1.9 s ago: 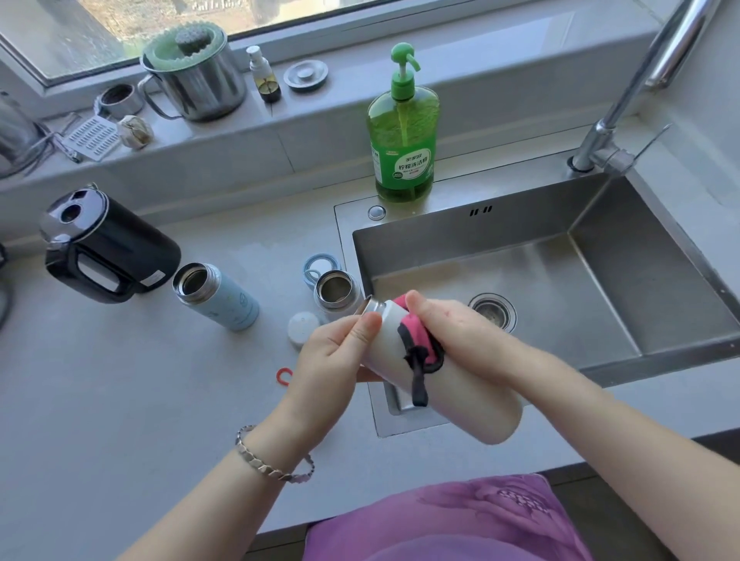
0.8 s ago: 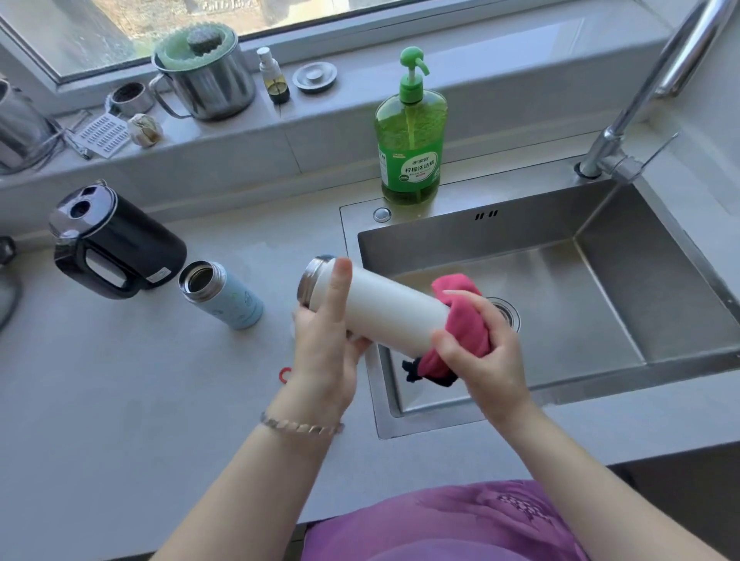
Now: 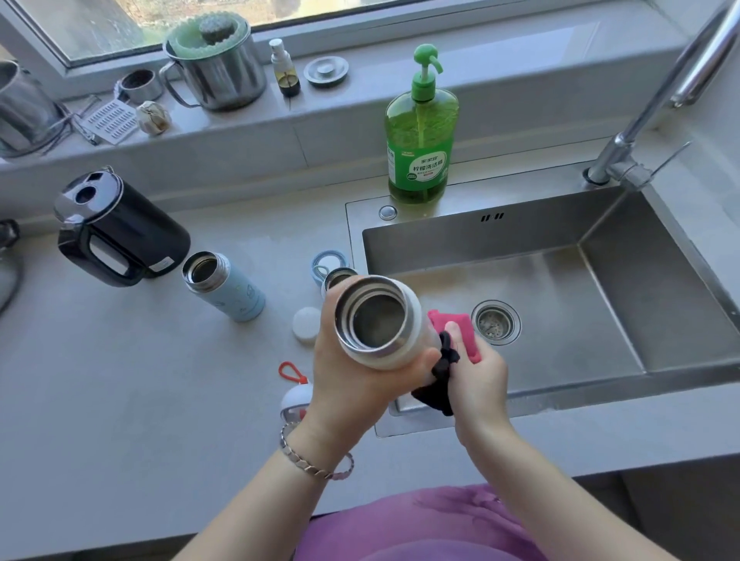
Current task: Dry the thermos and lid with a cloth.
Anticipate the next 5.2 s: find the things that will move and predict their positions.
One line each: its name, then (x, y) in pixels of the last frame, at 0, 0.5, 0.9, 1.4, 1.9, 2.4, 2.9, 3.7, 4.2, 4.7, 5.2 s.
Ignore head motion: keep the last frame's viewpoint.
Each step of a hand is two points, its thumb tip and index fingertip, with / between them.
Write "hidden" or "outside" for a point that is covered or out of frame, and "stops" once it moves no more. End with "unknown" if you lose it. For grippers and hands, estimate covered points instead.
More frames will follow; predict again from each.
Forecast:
plain white thermos: (391, 330) (370, 352) (174, 346) (201, 353) stops
short white patterned thermos: (341, 281) (341, 281) (341, 281) (341, 281) (344, 290) (413, 268) (421, 235) (423, 340) (450, 356) (407, 348) (388, 361)
pink and black cloth: (449, 350) (444, 366) (446, 343) (426, 348) (449, 353) (503, 348) (520, 338) (438, 301) (467, 325) (463, 321) (409, 322)
left hand: (430, 348)/(385, 288) (396, 379)/(368, 299) (218, 341)/(159, 317) (224, 349)/(156, 323) (355, 330)/(343, 316) (372, 259)/(388, 265) (390, 253)/(424, 249) (398, 285)/(393, 327) (403, 301)/(395, 338) (376, 305)/(393, 329) (370, 318)/(360, 357)
right hand: (447, 315)/(430, 340) (385, 345)/(402, 353) (436, 328)/(427, 310) (414, 333)/(404, 316) (438, 339)/(427, 326) (494, 331)/(486, 315) (514, 319)/(506, 303) (417, 309)/(406, 305) (424, 292)/(423, 344) (433, 352)/(433, 316) (395, 346)/(378, 308)

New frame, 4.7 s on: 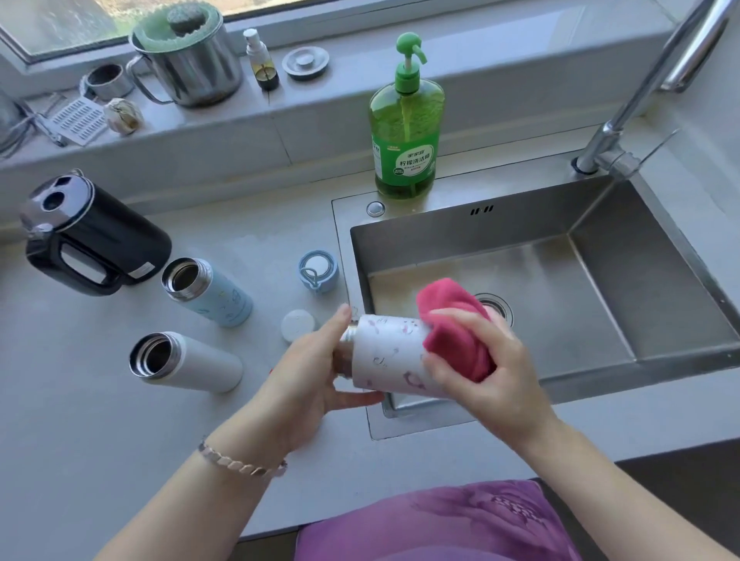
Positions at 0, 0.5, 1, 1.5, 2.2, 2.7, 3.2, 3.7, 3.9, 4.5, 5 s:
short white patterned thermos: (399, 356) (380, 371) (429, 400) (400, 336) (393, 337) (407, 341) (412, 279) (275, 355) (188, 412) (183, 438) (181, 441)
pink and black cloth: (456, 327) (400, 330) (447, 359) (444, 355) (439, 309) (446, 303) (464, 316) (443, 338) (415, 346) (395, 366) (413, 378)
left hand: (365, 313)/(384, 336) (359, 328)/(350, 367) (384, 338)/(371, 378) (352, 336)/(360, 339) (427, 379)/(407, 315) (439, 373)/(417, 321) (435, 269)/(440, 265) (300, 374)/(268, 338) (212, 445)/(154, 397) (206, 442)/(161, 413) (315, 421)/(284, 371)
right hand: (425, 361)/(425, 322) (386, 356)/(367, 315) (386, 335)/(388, 383) (422, 316)/(413, 312) (432, 317)/(408, 295) (444, 277)/(411, 283) (455, 282)/(434, 308) (430, 313)/(422, 332) (401, 329)/(391, 343) (385, 351)/(376, 364) (406, 363)/(395, 373)

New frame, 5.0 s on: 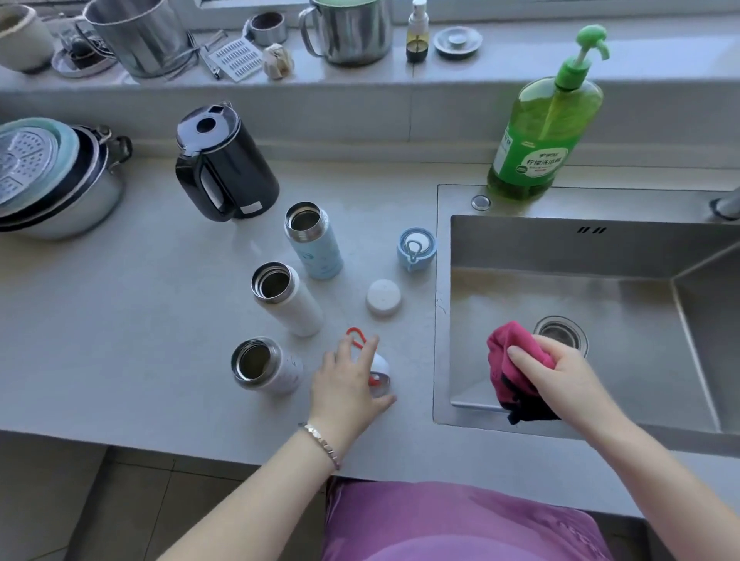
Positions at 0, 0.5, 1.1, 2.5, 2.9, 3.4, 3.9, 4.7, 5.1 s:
pink and black cloth: (519, 370) (589, 376) (554, 319) (568, 335) (570, 358) (583, 369) (562, 347) (547, 352) (539, 381)
white domed lid with red loop: (373, 375) (496, 314) (527, 292) (575, 339) (581, 350) (592, 347) (575, 364) (547, 327) (540, 352)
left hand: (392, 386)/(371, 332) (510, 339)/(502, 288) (536, 314)/(482, 286) (597, 381)/(579, 299) (576, 388)/(581, 305) (556, 391)/(549, 308) (550, 411)/(570, 345) (516, 356)/(530, 305) (505, 378)/(520, 310)
right hand: (513, 354)/(501, 361) (588, 360)/(577, 364) (568, 309)/(525, 292) (565, 295)/(526, 294) (568, 302)/(523, 311) (590, 315)/(561, 316) (564, 298)/(533, 322) (551, 307)/(530, 288) (525, 326)/(517, 329)

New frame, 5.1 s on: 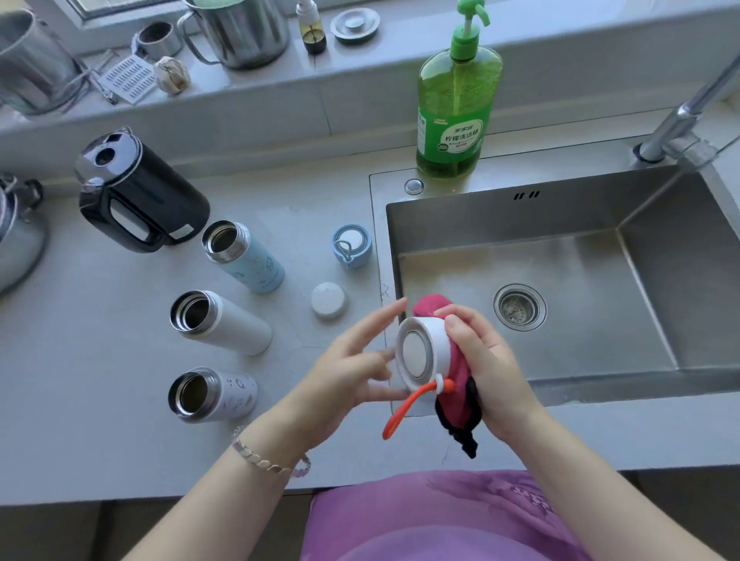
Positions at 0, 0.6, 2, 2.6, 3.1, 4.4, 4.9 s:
pink and black cloth: (454, 370) (439, 363) (516, 354) (459, 302) (450, 345) (472, 318) (486, 350)
white domed lid with red loop: (423, 352) (274, 367) (280, 374) stops
small flat white lid: (328, 301) (328, 301) (456, 281) (440, 305) (447, 308) (439, 312) (446, 347)
left hand: (410, 378)/(424, 304) (296, 379)/(271, 338) (469, 309)/(449, 270) (464, 333)/(444, 291) (447, 343)/(441, 280) (460, 343)/(432, 302) (456, 386)/(464, 302)
right hand: (435, 317)/(430, 320) (416, 340)/(436, 314) (507, 337)/(517, 315) (460, 294)/(443, 263) (453, 285)/(409, 303) (479, 280)/(446, 279) (468, 300)/(448, 315)

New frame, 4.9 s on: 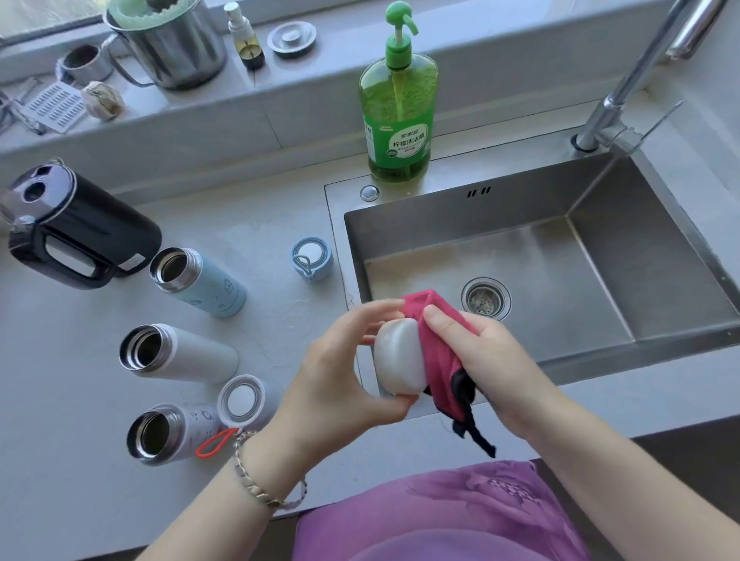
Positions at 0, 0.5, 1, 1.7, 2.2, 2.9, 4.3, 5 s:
pink and black cloth: (443, 353) (427, 356) (443, 318) (455, 301) (511, 312) (444, 280) (453, 317) (437, 339)
small flat white lid: (400, 356) (280, 336) (270, 337) hidden hidden (266, 343) stops
light blue domed lid: (311, 258) (311, 258) (311, 258) (332, 258) (414, 194) (411, 281) (416, 310) (402, 338)
left hand: (417, 393)/(415, 308) (303, 353)/(286, 311) (285, 351)/(267, 331) (346, 270)/(326, 238) (440, 215)/(407, 185) (444, 292)/(416, 260) (451, 341)/(401, 224) (427, 306)/(427, 298)
right hand: (420, 305)/(403, 322) (420, 316)/(405, 323) (437, 286)/(426, 292) (450, 274)/(439, 282) (510, 279)/(494, 287) (435, 273)/(408, 259) (425, 305)/(423, 273) (409, 326)/(413, 320)

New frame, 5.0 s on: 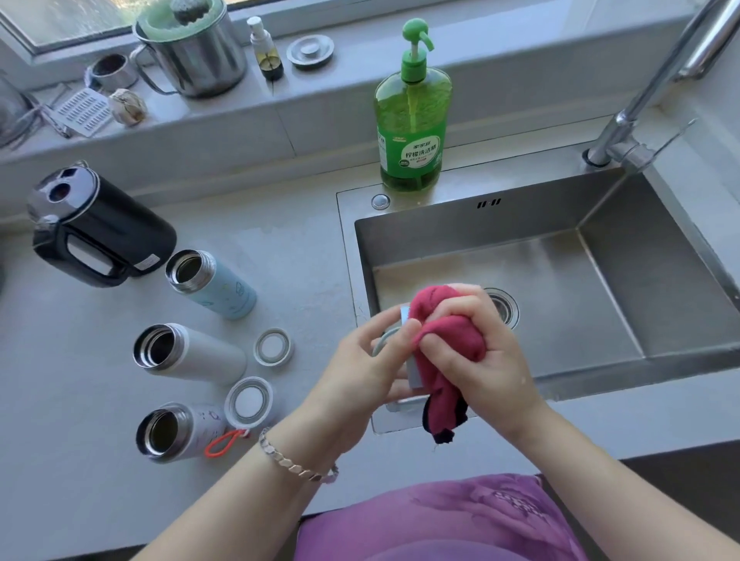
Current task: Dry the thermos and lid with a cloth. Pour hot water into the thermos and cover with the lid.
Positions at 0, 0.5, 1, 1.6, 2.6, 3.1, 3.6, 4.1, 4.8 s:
pink and black cloth: (445, 347) (432, 347) (424, 346) (442, 287) (382, 262) (451, 217) (518, 1) (477, 2) outside
light blue domed lid: (412, 345) (419, 344) (395, 330) (284, 296) (271, 295) stops
left hand: (436, 314)/(435, 307) (438, 392)/(423, 309) (406, 374)/(383, 306) (285, 312)/(278, 274) (361, 253)/(382, 242) (401, 227)/(423, 195) (387, 75)/(396, 76) (351, 119)/(363, 115) (23, 244)/(37, 248)

